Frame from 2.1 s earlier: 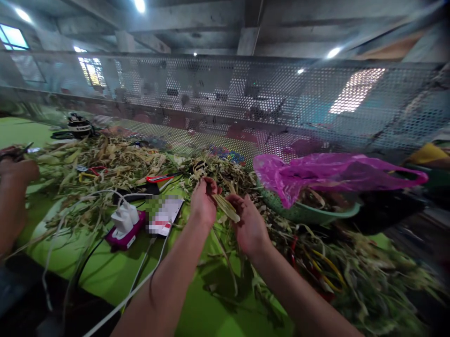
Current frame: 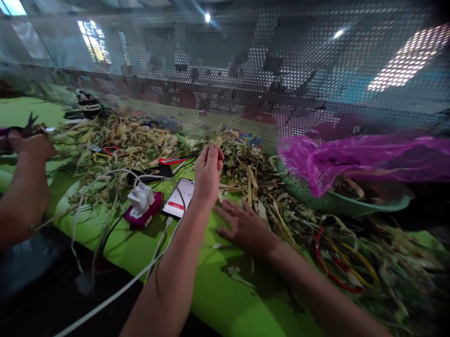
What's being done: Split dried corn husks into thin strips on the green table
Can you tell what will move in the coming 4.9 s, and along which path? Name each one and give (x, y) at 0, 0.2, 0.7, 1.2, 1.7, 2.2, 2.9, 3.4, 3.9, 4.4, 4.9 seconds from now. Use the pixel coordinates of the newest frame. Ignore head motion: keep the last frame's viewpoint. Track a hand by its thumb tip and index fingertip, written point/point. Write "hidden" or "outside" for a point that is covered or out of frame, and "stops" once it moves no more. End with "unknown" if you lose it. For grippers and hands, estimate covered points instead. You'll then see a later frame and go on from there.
bundle of dried corn husks: (214, 146) (216, 146) (221, 153) (228, 158) (240, 171) (252, 181) (307, 233) (275, 210) (269, 202) (266, 203) (264, 202)
left hand: (217, 142)/(222, 157) (219, 142)/(223, 157) (222, 145)/(225, 161) (232, 150)/(230, 164) (247, 162)/(244, 173) (262, 171)/(257, 182) (330, 216)/(318, 232) (290, 188)/(279, 203) (280, 182)/(270, 196) (276, 183)/(268, 195) (267, 181)/(261, 192)
right hand: (218, 230)/(213, 208) (240, 206)/(241, 191) (234, 297)/(206, 262) outside/(239, 309) (370, 327)/(356, 316) (409, 321)/(408, 324) (345, 228)/(342, 227) (416, 241)/(407, 234) outside unknown

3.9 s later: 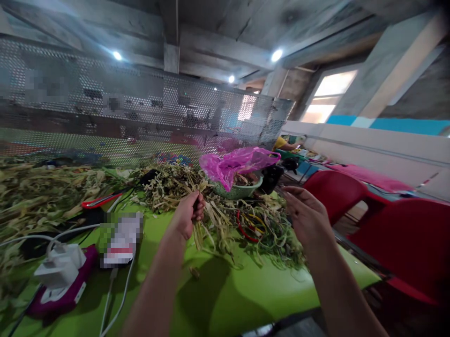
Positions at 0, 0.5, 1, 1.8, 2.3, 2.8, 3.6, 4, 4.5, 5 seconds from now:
bundle of dried corn husks: (201, 206) (200, 207) (199, 207) (215, 217) (211, 217) (208, 212) (214, 219) (217, 219) (221, 221) (220, 209)
left hand: (203, 189)/(201, 201) (201, 191)/(200, 201) (196, 191)/(195, 201) (219, 200)/(222, 209) (215, 198)/(215, 210) (211, 196)/(211, 207) (208, 202)/(211, 211) (214, 206)/(214, 216) (219, 212)/(218, 221) (218, 203)/(227, 211)
right hand: (283, 194)/(283, 189) (311, 193)/(312, 189) (300, 201)/(299, 196) (235, 180)/(231, 175) (293, 155)/(294, 150) (274, 178)/(273, 171) (222, 212)/(225, 216) (233, 216)/(233, 218) (227, 213)/(227, 216) (226, 191)/(227, 193)

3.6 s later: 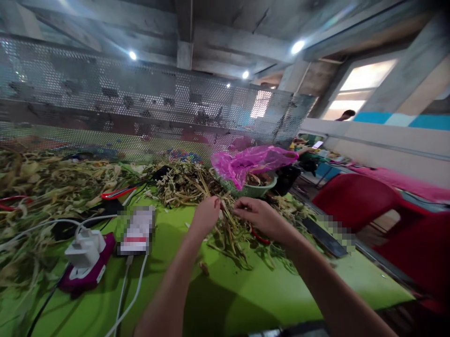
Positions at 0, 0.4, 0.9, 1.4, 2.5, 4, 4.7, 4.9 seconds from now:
bundle of dried corn husks: (225, 217) (228, 218) (232, 220) (232, 208) (222, 206) (233, 208) (226, 210) (226, 210)
left hand: (219, 200)/(222, 210) (226, 204)/(225, 214) (231, 211)/(229, 220) (231, 201)/(239, 210) (218, 191)/(223, 199) (232, 201)/(236, 208) (217, 197)/(220, 200) (217, 198)/(220, 200)
right hand: (234, 211)/(237, 215) (246, 216)/(245, 217) (240, 212)/(239, 215) (239, 190)/(239, 192) (235, 210)/(230, 210) (238, 196)/(239, 206) (234, 214)/(231, 214) (240, 206)/(234, 206)

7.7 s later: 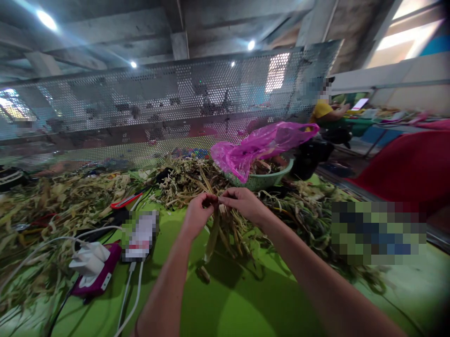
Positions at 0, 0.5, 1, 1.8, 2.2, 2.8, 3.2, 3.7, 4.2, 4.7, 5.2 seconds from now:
left hand: (219, 203)/(218, 201) (220, 204)/(219, 203) (219, 201)/(215, 200) (215, 204)/(212, 200) (214, 205)/(215, 199) (210, 202)/(215, 198) (210, 201)/(215, 198) (210, 201)/(214, 198) (212, 197)/(212, 196) (203, 191)/(200, 195) (204, 191)/(200, 196)
right hand: (219, 199)/(221, 204) (224, 197)/(218, 190) (223, 196)/(221, 198) (221, 202)/(217, 201) (222, 203)/(216, 200) (219, 202)/(217, 201) (219, 203)/(214, 199) (222, 200)/(221, 197) (220, 196)/(223, 199) (223, 195)/(227, 197) (226, 190)/(230, 192)

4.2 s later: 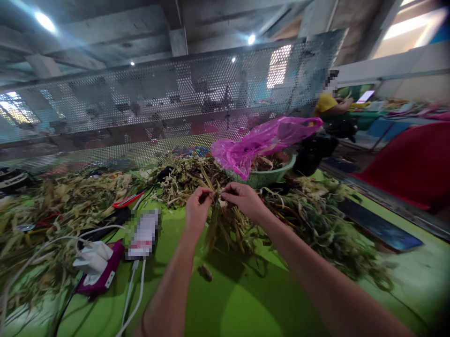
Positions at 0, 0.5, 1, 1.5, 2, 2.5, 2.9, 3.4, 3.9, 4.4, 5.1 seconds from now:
left hand: (213, 195)/(213, 194) (204, 189)/(201, 193) (205, 189)/(201, 195) (212, 194)/(208, 194) (213, 202)/(214, 200) (214, 200)/(213, 198) (213, 201)/(215, 198) (214, 201)/(213, 197) (215, 202)/(213, 198) (211, 204)/(215, 197) (211, 201)/(215, 197)
right hand: (221, 194)/(224, 196) (224, 192)/(228, 195) (227, 188)/(231, 189) (223, 190)/(226, 192) (222, 189)/(224, 191) (221, 192)/(222, 187) (223, 194)/(223, 192) (219, 200)/(217, 198) (220, 201)/(216, 200) (220, 202)/(215, 198) (221, 201)/(219, 202)

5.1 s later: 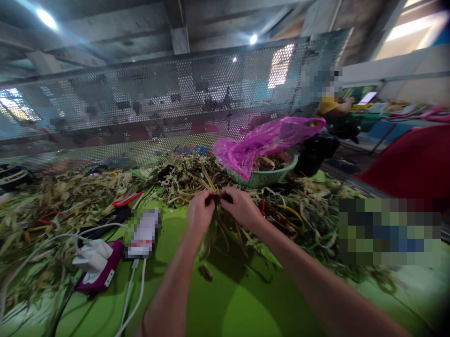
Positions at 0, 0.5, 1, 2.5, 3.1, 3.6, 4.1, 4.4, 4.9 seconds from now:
left hand: (212, 200)/(217, 197) (215, 202)/(214, 199) (215, 201)/(212, 200) (201, 202)/(207, 201) (205, 192)/(204, 195) (204, 189)/(205, 193) (218, 201)/(217, 199) stops
right hand: (222, 200)/(220, 201) (221, 199)/(218, 197) (219, 200)/(220, 201) (225, 193)/(229, 199) (229, 190)/(234, 191) (225, 189)/(230, 193) (218, 196)/(220, 200) (220, 196)/(214, 187) (226, 189)/(226, 190)

